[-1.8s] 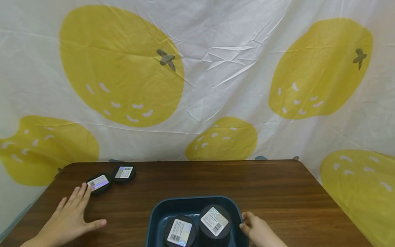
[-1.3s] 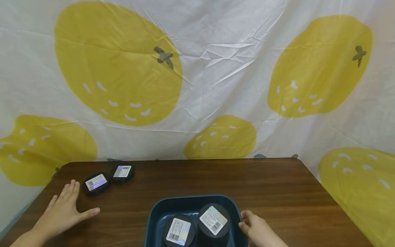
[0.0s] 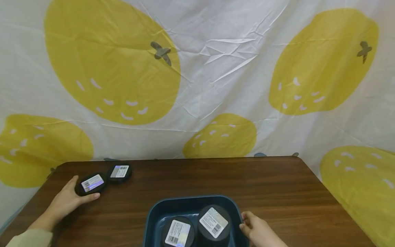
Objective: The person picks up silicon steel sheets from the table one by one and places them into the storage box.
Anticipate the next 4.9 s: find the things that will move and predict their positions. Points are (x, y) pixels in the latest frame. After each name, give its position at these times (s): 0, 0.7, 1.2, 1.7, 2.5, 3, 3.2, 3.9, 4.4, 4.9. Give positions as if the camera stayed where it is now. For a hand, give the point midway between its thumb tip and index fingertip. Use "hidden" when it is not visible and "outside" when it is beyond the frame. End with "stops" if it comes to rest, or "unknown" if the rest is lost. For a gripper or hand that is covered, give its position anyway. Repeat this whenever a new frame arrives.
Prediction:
black round disc with label: (93, 183) (92, 183) (92, 182) (92, 184) (85, 187) (89, 188) (91, 189) (98, 192) (111, 197) (128, 202)
left hand: (92, 179) (94, 177) (97, 178) (96, 180) (90, 182) (93, 184) (95, 184) (103, 186) (115, 191) (131, 195)

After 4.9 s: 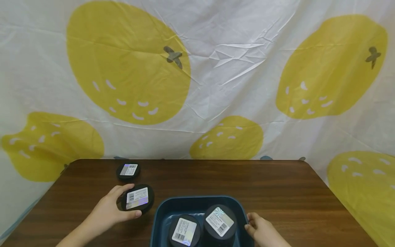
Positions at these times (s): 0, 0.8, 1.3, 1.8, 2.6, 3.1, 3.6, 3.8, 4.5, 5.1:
black round disc with label: (138, 198) (159, 202) (176, 218) (184, 227) stops
left hand: (140, 192) (161, 195) (177, 210) (184, 219) (184, 220) (184, 220) (184, 217) (183, 219) (166, 212) (149, 203)

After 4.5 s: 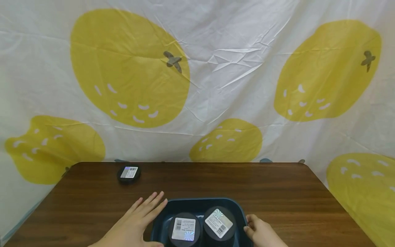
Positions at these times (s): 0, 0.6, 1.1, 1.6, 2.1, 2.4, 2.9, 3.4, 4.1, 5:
left hand: (166, 214) (149, 205) (134, 197) (123, 192) (117, 188) (118, 184) (124, 175) (122, 172) (130, 170) (130, 172)

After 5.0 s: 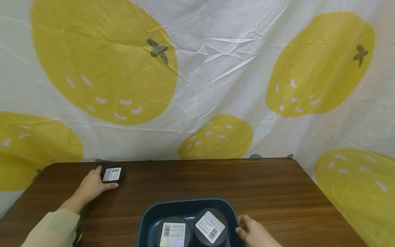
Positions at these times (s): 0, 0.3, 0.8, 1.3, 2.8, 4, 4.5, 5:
black round disc with label: (112, 174) (111, 177) (110, 180) (109, 184) (131, 201) (165, 227) (171, 230) (173, 232)
left hand: (113, 172) (112, 174) (112, 177) (111, 180) (134, 195) (165, 219) (169, 222) (171, 224)

